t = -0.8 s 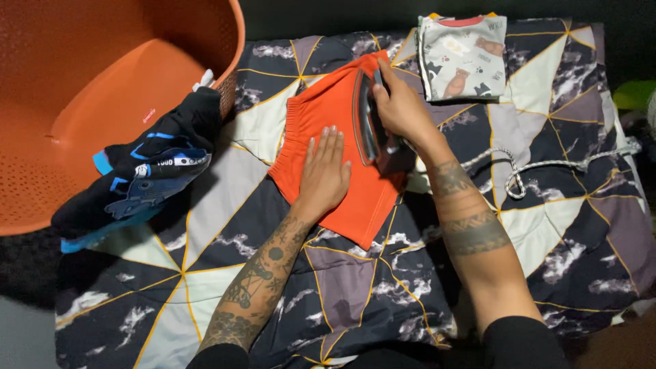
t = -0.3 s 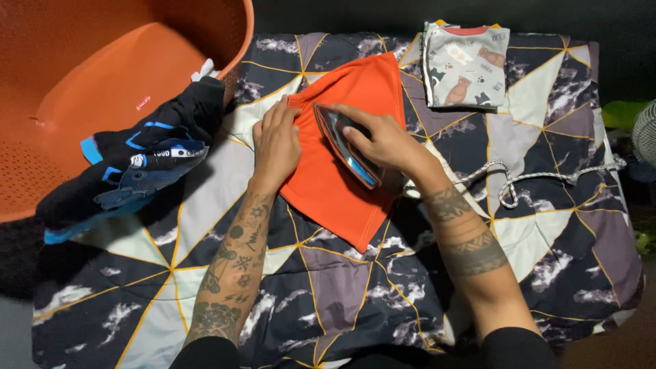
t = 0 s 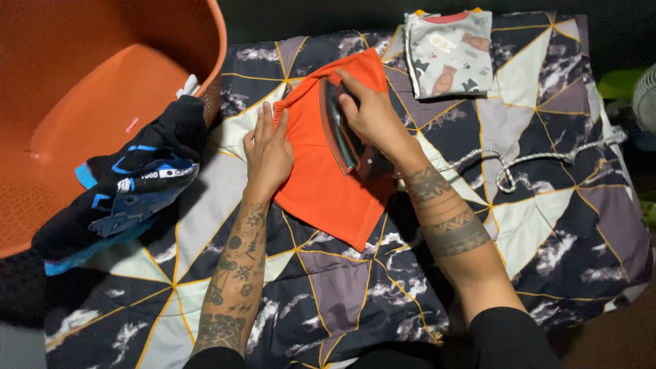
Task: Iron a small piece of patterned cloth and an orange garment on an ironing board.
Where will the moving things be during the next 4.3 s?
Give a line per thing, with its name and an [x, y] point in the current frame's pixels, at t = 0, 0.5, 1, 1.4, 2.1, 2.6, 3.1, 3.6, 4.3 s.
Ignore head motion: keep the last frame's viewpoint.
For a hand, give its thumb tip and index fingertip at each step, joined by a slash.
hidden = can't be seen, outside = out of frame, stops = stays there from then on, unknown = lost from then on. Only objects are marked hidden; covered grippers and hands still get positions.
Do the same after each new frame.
clothes iron: [352, 130] [377, 129] [358, 137] [360, 125] [358, 153] stops
orange shorts: [332, 151] [331, 151] [325, 154] [321, 161] [328, 161] stops
left hand: [284, 142]/[283, 110] [285, 141]/[282, 111] [291, 138]/[277, 113] [292, 137]/[278, 112] [329, 159]/[316, 128] [313, 172]/[285, 130] stops
right hand: [342, 97]/[340, 69] [370, 94]/[371, 68] [355, 100]/[359, 73] [358, 85]/[362, 58] [355, 120]/[356, 92] [394, 141]/[409, 96] [398, 155]/[412, 109] stops

